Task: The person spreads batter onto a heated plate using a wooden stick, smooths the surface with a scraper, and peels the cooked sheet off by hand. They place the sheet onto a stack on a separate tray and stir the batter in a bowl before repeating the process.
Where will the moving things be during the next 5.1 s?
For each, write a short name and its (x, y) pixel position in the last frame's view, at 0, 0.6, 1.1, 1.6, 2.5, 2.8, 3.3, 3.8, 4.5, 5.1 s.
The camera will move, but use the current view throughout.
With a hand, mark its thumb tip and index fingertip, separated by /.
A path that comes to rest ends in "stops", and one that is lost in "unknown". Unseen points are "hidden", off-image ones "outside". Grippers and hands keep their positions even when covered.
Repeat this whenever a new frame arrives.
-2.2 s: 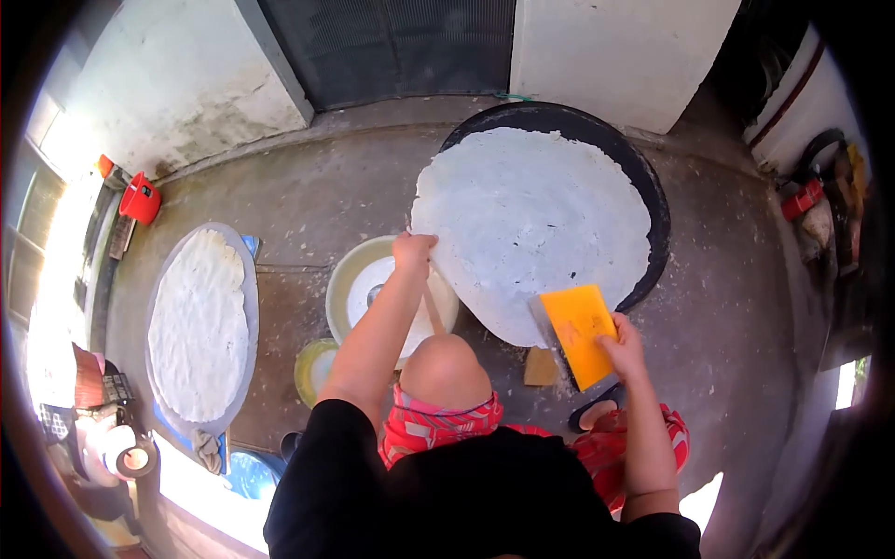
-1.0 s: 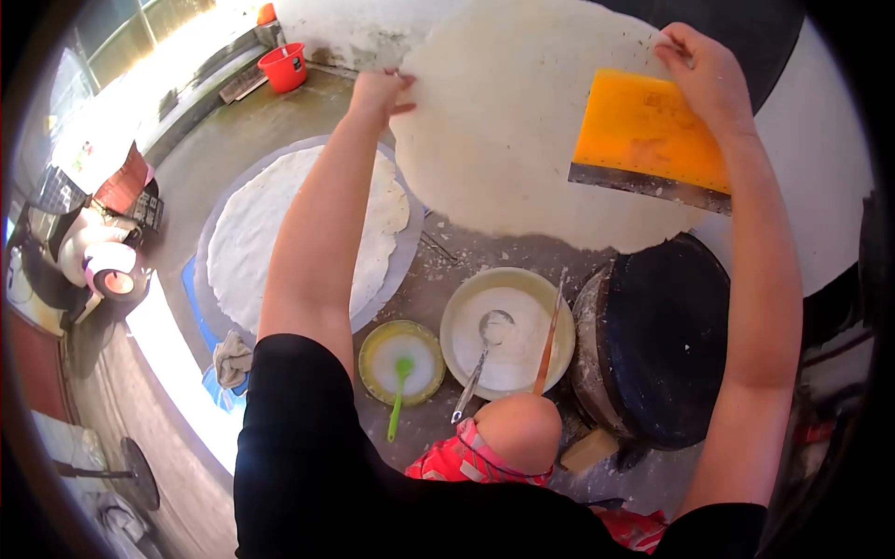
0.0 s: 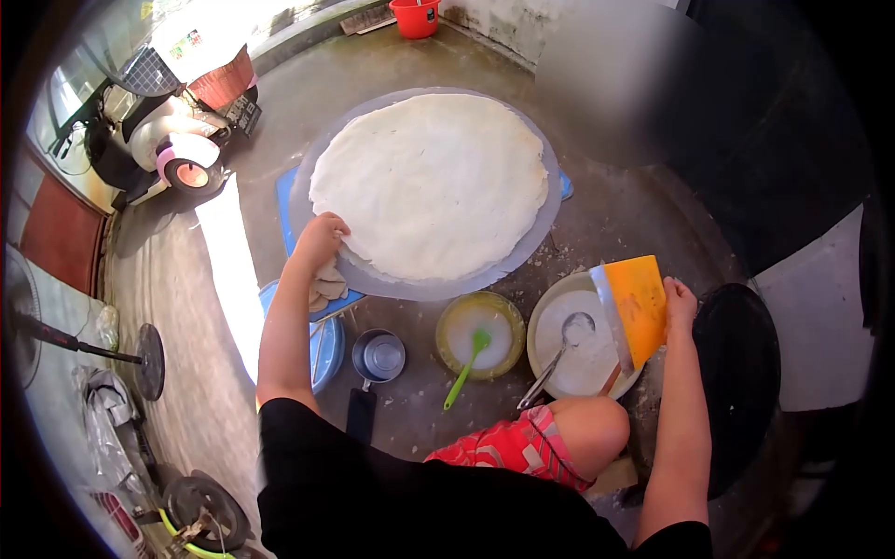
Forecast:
yellow scraper: (631, 310) (577, 246) (439, 201) (429, 200) stops
long wooden stick: (613, 377) (613, 377) (613, 377) (613, 377) (742, 477) (749, 413) (614, 419) (523, 373) (525, 366) (526, 366)
green plastic brush: (467, 368) (467, 368) (467, 368) (467, 368) (467, 368) (467, 368) (476, 352) (476, 352) (462, 338) (476, 350)
left hand: (336, 238)/(344, 232) (503, 311)/(507, 275) (421, 225)/(423, 223) (403, 224)/(404, 226) (508, 369)/(514, 357) (526, 381)/(529, 369) (470, 387)/(464, 364) (467, 380)/(463, 385) (454, 360)/(453, 370) (461, 373)/(457, 378)
right hand: (666, 279)/(665, 279) (607, 263)/(593, 252) (628, 332)/(621, 325) (626, 398)/(625, 395) (671, 498)/(695, 495) (656, 473)/(679, 452) (616, 429)/(612, 413) (550, 388)/(546, 383) stops

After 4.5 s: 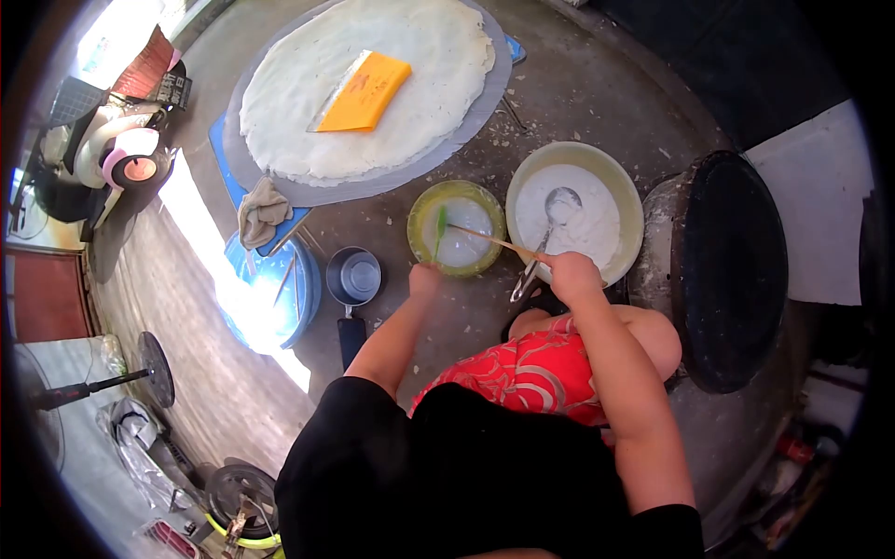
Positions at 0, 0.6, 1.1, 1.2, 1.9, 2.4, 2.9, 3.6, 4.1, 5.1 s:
long wooden stick: (503, 245) (505, 246) (548, 258) (515, 264) (577, 251) (735, 261) (778, 350) (763, 348) (759, 353) (756, 347)
green plastic brush: (439, 238) (457, 247) (447, 244) (448, 245) (460, 246) (507, 314) stops
metal ladle: (543, 245) (543, 245) (543, 245) (543, 245) (543, 245) (544, 242) (540, 238) (567, 237) (549, 241) (570, 223)
left hand: (434, 263)/(436, 274) (444, 275)/(442, 282) (437, 273)/(431, 276) (435, 272)/(429, 275) (447, 274)/(444, 282) (519, 264)/(520, 276) (534, 252)/(533, 263) (550, 247)/(543, 245) (534, 252)/(528, 248) (560, 248)/(554, 251)
right hand: (553, 269)/(545, 262) (548, 271)/(541, 264) (574, 275)/(565, 263) (559, 281)/(551, 271) (593, 272)/(584, 268) (702, 312)/(700, 289) (711, 413)/(716, 396) (698, 413)/(703, 398) (695, 413)/(701, 399) (690, 410)/(698, 394)

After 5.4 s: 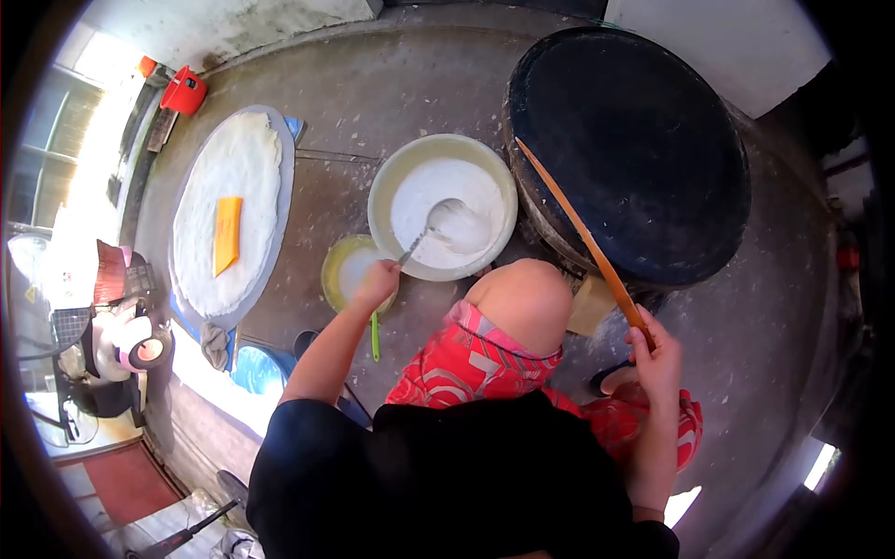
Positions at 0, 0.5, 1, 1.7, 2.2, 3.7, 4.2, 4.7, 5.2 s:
long wooden stick: (589, 240) (595, 234) (592, 228) (591, 220) (594, 214) (604, 147) (596, 157) (585, 132) (617, 108)
metal ladle: (417, 242) (415, 226) (411, 248) (401, 271) (340, 213) (553, 102) (553, 52) (560, 10) (485, 122)
left hand: (398, 269)/(399, 271) (408, 257)/(412, 268) (399, 273)/(398, 276) (395, 281)/(410, 286) (342, 251)/(369, 251) (536, 161)/(532, 144) (527, 80)/(543, 86) (518, 52)/(550, 40) (442, 184)/(467, 171)
right hand: (638, 332)/(639, 307) (638, 328)/(643, 303) (638, 327)/(641, 302) (638, 321)/(640, 297) (644, 331)/(647, 309) (641, 228)/(643, 197) (660, 248)/(656, 215) (628, 201)/(624, 168) (646, 169)/(644, 139)

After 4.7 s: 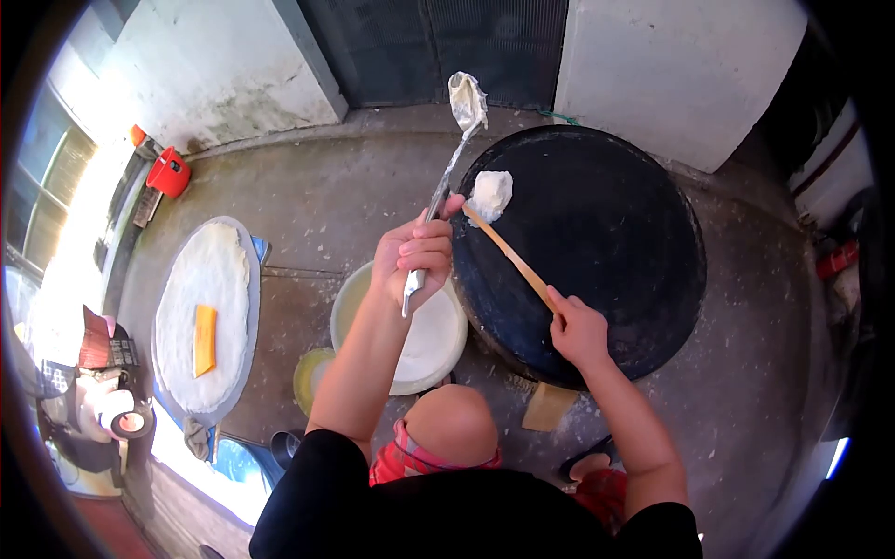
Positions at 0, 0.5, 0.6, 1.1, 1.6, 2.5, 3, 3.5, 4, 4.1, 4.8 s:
long wooden stick: (515, 259) (549, 225) (513, 234) (553, 189) (529, 196) (601, 203) (597, 189) (647, 219) (666, 249) (668, 238) (662, 244)
metal ladle: (442, 190) (390, 303) (389, 323) (398, 346) (396, 343) (392, 344) (394, 343) (391, 342) (383, 341) (381, 337) (392, 329)
left hand: (428, 211)/(455, 197) (379, 325)/(399, 314) (378, 346)/(397, 337) (387, 365)/(402, 356) (391, 361)/(403, 351) (385, 360)/(398, 352) (385, 360)/(400, 352) (382, 357)/(398, 351) (377, 354)/(391, 348) (372, 353)/(387, 346) (381, 346)/(402, 336)
right hand: (559, 320)/(554, 289) (580, 282)/(577, 253) (563, 301)/(559, 273) (580, 253)/(583, 227) (564, 263)/(563, 235) (599, 264)/(618, 239) (603, 243)/(614, 214) (640, 284)/(658, 255) (656, 315)/(675, 293) (663, 310)/(670, 293) (674, 279)/(668, 266)

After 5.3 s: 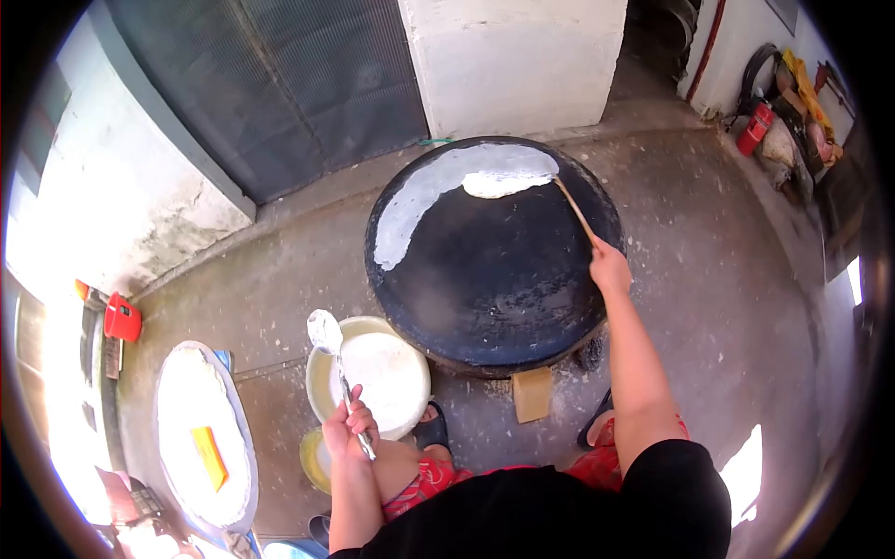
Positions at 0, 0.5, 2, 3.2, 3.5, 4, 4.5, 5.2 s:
long wooden stick: (578, 214) (502, 235) (457, 292) (413, 362) (414, 351) (421, 378) (428, 363) (472, 361)
metal ladle: (344, 384) (339, 384) (336, 390) (314, 398) (315, 399) (314, 400) (320, 401) (329, 399)
left hand: (343, 400)/(355, 387) (338, 401)/(352, 389) (333, 404)/(349, 395) (314, 413)/(329, 403) (314, 414)/(329, 404) (314, 414)/(327, 405) (318, 412)/(332, 405) (327, 410)/(341, 402)
right hand: (594, 252)/(592, 240) (533, 254)/(527, 245) (520, 318)/(510, 306) (415, 401)/(425, 361) (414, 382)/(422, 344) (421, 410)/(430, 373) (438, 411)/(438, 376) (499, 423)/(491, 388)

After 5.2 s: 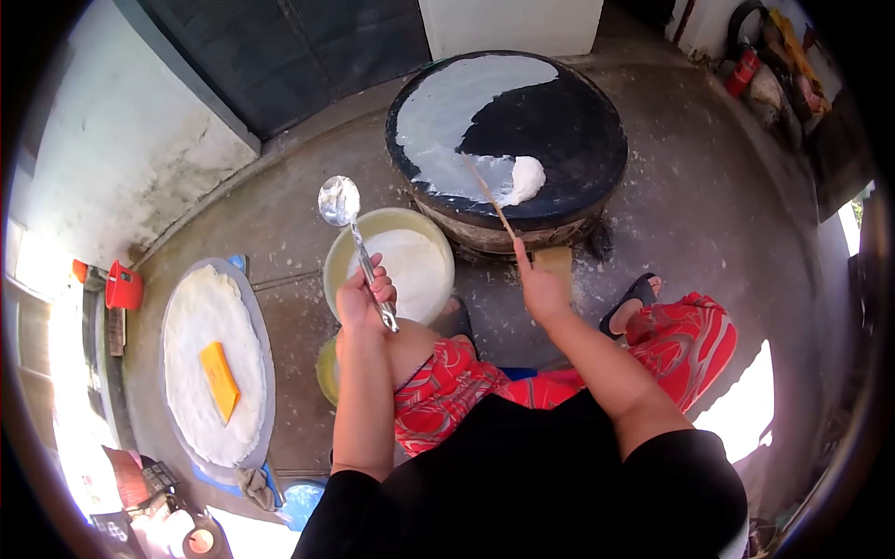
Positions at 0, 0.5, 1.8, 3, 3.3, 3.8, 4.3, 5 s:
long wooden stick: (501, 215) (557, 202) (624, 147) (621, 107) (589, 76) (597, 108) (581, 119) (541, 120)
metal ladle: (362, 253) (371, 247) (394, 223) (397, 209) (404, 206) (394, 219) (384, 228) (381, 232)
left hand: (360, 266)/(375, 256) (368, 261)/(384, 251) (391, 238)/(406, 229) (394, 225)/(411, 213) (399, 224)/(415, 213) (391, 236)/(406, 224) (380, 245)/(397, 232) (377, 250)/(395, 239)
right hand: (532, 282)/(522, 240) (581, 262)/(574, 234) (660, 188)/(650, 166) (646, 125)/(633, 108) (614, 102)/(606, 89) (607, 120)/(601, 116) (603, 145)/(597, 139) (569, 144)/(562, 137)

